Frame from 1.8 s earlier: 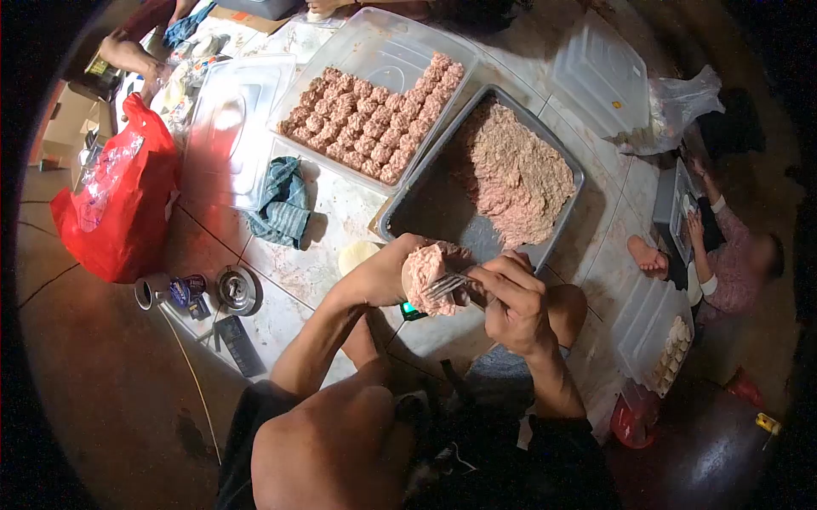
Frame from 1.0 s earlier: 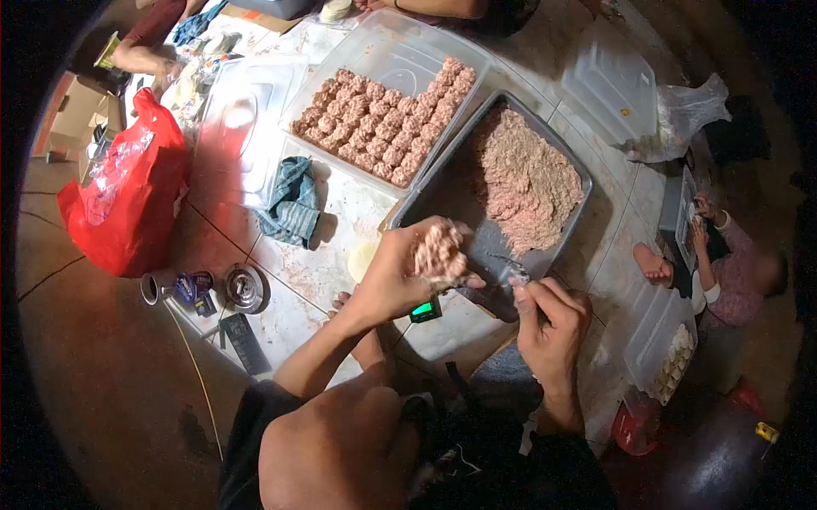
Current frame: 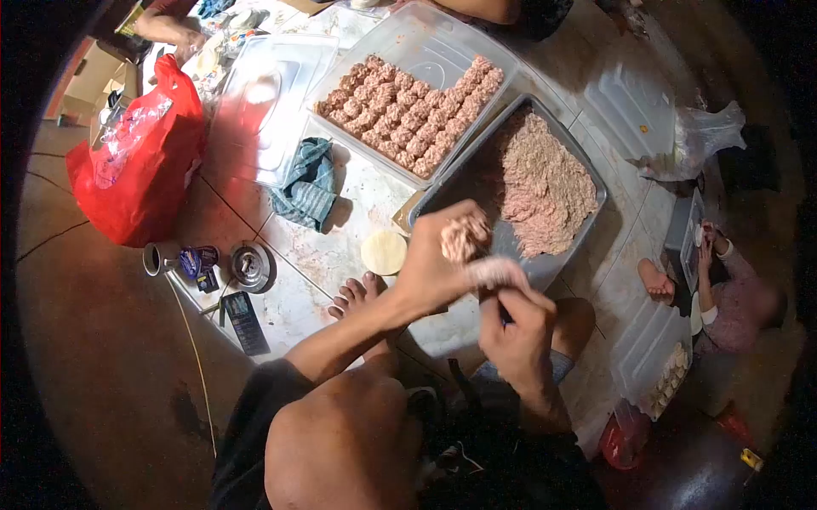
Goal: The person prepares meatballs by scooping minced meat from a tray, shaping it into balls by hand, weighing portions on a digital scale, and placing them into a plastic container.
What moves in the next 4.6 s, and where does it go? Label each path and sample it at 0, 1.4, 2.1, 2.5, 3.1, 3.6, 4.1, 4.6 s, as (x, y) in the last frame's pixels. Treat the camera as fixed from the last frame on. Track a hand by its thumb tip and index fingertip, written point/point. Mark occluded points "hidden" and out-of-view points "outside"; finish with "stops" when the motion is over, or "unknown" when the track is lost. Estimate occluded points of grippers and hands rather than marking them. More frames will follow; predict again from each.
metal fork with blue handle: (503, 303) (579, 235) (497, 263) (505, 266) (541, 237) (504, 213) (503, 208) (517, 257)
meat dumpling in round wrapper: (465, 238) (453, 213) (473, 238) (464, 238) (421, 203) (391, 225) (449, 254) (413, 245)
left hand: (514, 268)/(482, 241) (482, 239)/(458, 220) (484, 263)/(476, 244) (465, 260)/(464, 228) (465, 207)/(432, 204) (439, 241)/(415, 238) (473, 271)/(454, 264) (451, 263)/(433, 258)
right hand: (492, 288)/(491, 291) (586, 239)/(582, 243) (517, 275)/(527, 282) (521, 281)/(528, 284) (555, 250)/(553, 253) (512, 225)/(513, 221) (508, 215)/(511, 210) (530, 267)/(536, 267)

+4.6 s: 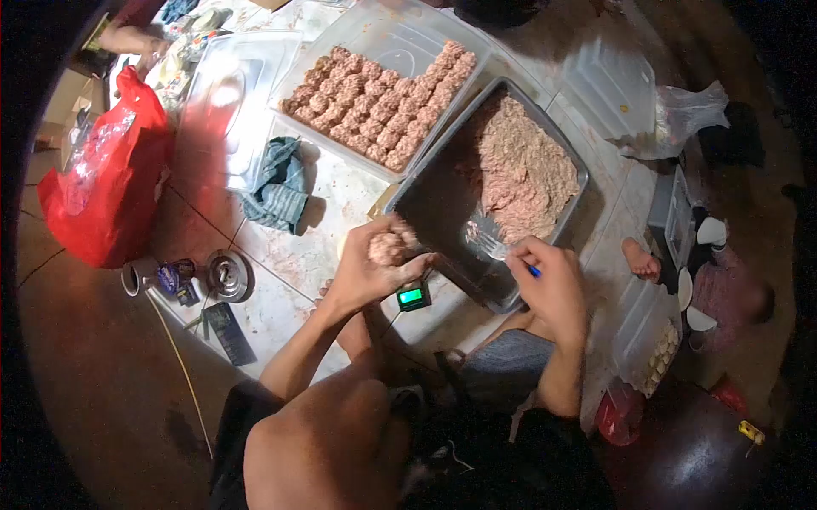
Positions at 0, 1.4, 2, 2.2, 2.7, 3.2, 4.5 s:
metal fork with blue handle: (499, 250) (501, 227) (517, 229) (504, 223) (498, 211) (496, 210) (494, 256)
meat dumpling in round wrapper: (389, 246) (405, 297) (409, 287) (410, 284) stops
meat dumpling in round wrapper: hidden hidden hidden hidden (367, 241) (342, 239) (432, 217)
left hand: (430, 261)/(411, 257) (436, 302)/(410, 286) (411, 296)/(415, 271) (396, 300)/(406, 269) (373, 276)/(374, 254) (325, 228)/(326, 225) (447, 207)/(440, 214)
right hand: (514, 259)/(520, 259) (510, 246)/(509, 223) (517, 243)/(522, 224) (501, 242)/(502, 235) (501, 228)/(501, 219) (494, 231)/(495, 233) (501, 275)/(503, 267)

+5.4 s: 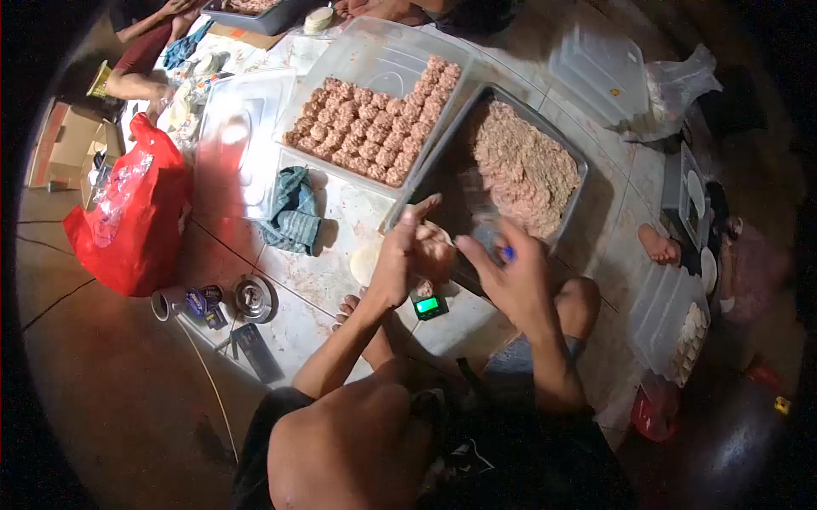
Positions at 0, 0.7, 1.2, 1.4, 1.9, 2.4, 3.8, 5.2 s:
metal fork with blue handle: (495, 240) (479, 269) (491, 271) (497, 302) (520, 257) (494, 295) (465, 270) (497, 270)
left hand: (399, 204)/(438, 205) (463, 272)/(453, 242) (463, 262)/(441, 217) (471, 268)/(456, 253) (476, 263)/(443, 236) (481, 270)/(447, 245) (443, 251)/(439, 228) (452, 278)/(449, 256)
right hand: (469, 237)/(481, 232) (488, 270)/(483, 263) (502, 285)/(499, 274) (492, 292)/(485, 278) (517, 278)/(506, 270) (491, 301)/(485, 305) (485, 279)/(495, 289) (501, 286)/(506, 281)

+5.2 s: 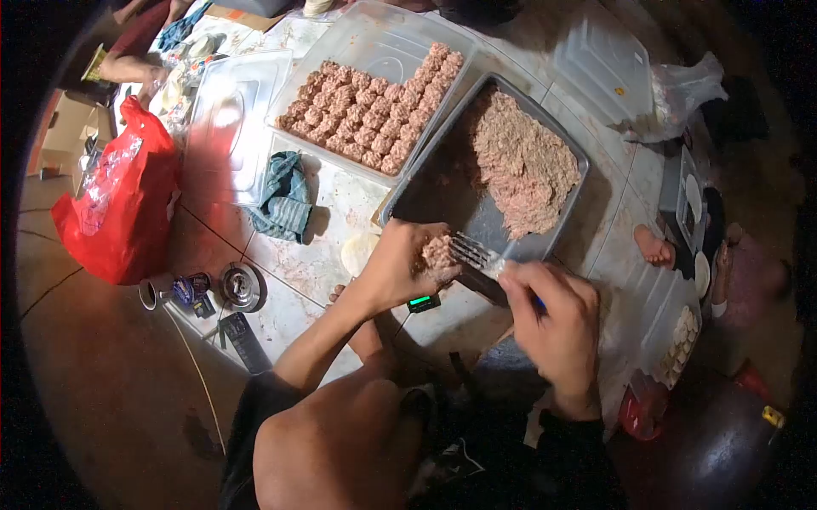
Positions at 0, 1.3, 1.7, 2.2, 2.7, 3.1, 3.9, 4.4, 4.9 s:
metal fork with blue handle: (493, 265) (472, 238) (472, 238) (472, 238) (472, 238) (472, 238) (472, 238) (475, 252) (496, 159)
meat dumpling in round wrapper: hidden (419, 284) (465, 253) (400, 58) (399, 70) (399, 79) stops
meat dumpling in round wrapper: (439, 254) (321, 267) (290, 268) (345, 240) (383, 201) (379, 212) (378, 68) (384, 71) (384, 71)
meat dumpling in round wrapper: hidden hidden hidden hidden hidden hidden (360, 239) (309, 234) (402, 272)
left hand: (448, 273)/(446, 251) (376, 255)/(349, 252) (332, 251)/(316, 257) (366, 220)/(352, 213) (405, 205)/(383, 190) (384, 252)/(350, 172) (362, 271)/(363, 248) (305, 224)/(314, 208) (403, 258)/(416, 255)
right hand: (501, 285)/(506, 280) (412, 312)/(409, 284) (460, 271)/(454, 247) (371, 57)/(395, 56) (364, 69)/(372, 55) (385, 224)/(353, 177) (343, 49)/(373, 67) (465, 213)/(485, 209) (505, 195)/(504, 183)

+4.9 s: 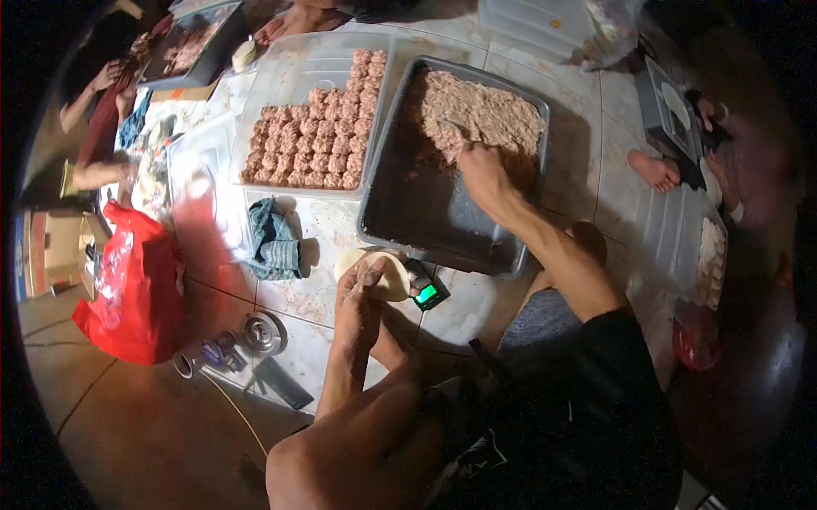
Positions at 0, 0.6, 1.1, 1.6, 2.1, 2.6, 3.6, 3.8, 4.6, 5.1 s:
metal fork with blue handle: (458, 136) (459, 195) (453, 176) (434, 232) (431, 227) (414, 236) (476, 190) (454, 174) (433, 225) (423, 262)
meat dumpling in round wrapper: (380, 277) (381, 270) (338, 281) (322, 244) (365, 232) (352, 237) (325, 235) (354, 229) (352, 235) (383, 285)
left hand: (376, 264)/(391, 257) (375, 258)/(388, 249) (314, 275)/(334, 257) (303, 239)/(317, 220) (374, 221)/(365, 212) (287, 238)/(353, 204) (286, 225)/(322, 209) (318, 211)/(360, 197) (299, 226)/(359, 201) (329, 249)/(374, 221)
right hand: (470, 168)/(466, 157) (470, 219)/(469, 214) (430, 192)/(433, 192) (426, 233)/(427, 244) (443, 248)/(445, 240) (420, 258)/(416, 249) (474, 199)/(475, 195) (443, 191)/(445, 194) (420, 242)/(437, 232) (385, 284)/(398, 264)

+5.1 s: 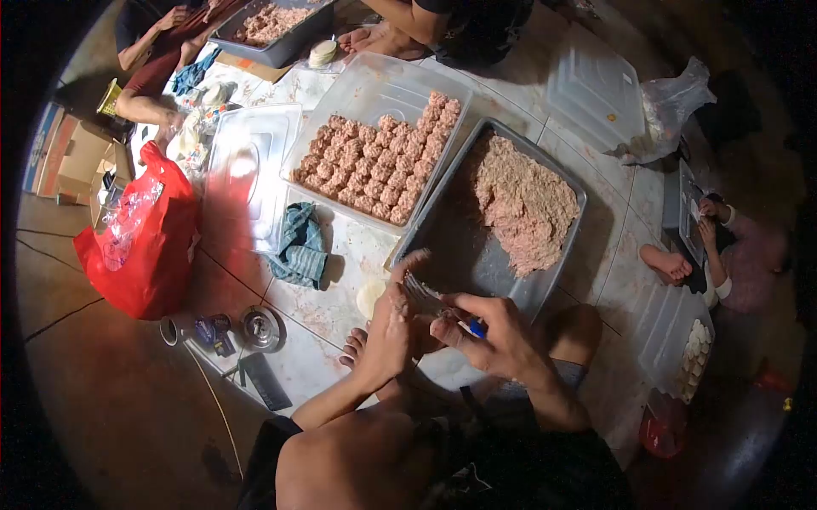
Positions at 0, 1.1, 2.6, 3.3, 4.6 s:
metal fork with blue handle: (446, 310) (463, 299) (491, 330) (461, 299) (500, 208)
meat dumpling in round wrapper: (421, 325) (437, 317) (403, 281) (434, 275) (438, 339)
left hand: (388, 283)/(422, 265) (450, 325)/(452, 292) (458, 303)/(423, 289) (443, 291)/(432, 277) (461, 351)/(448, 340)
right hand: (432, 327)/(440, 310) (483, 303)/(474, 295) (491, 326)/(485, 320) (478, 310)/(489, 312) (501, 235)/(508, 205)

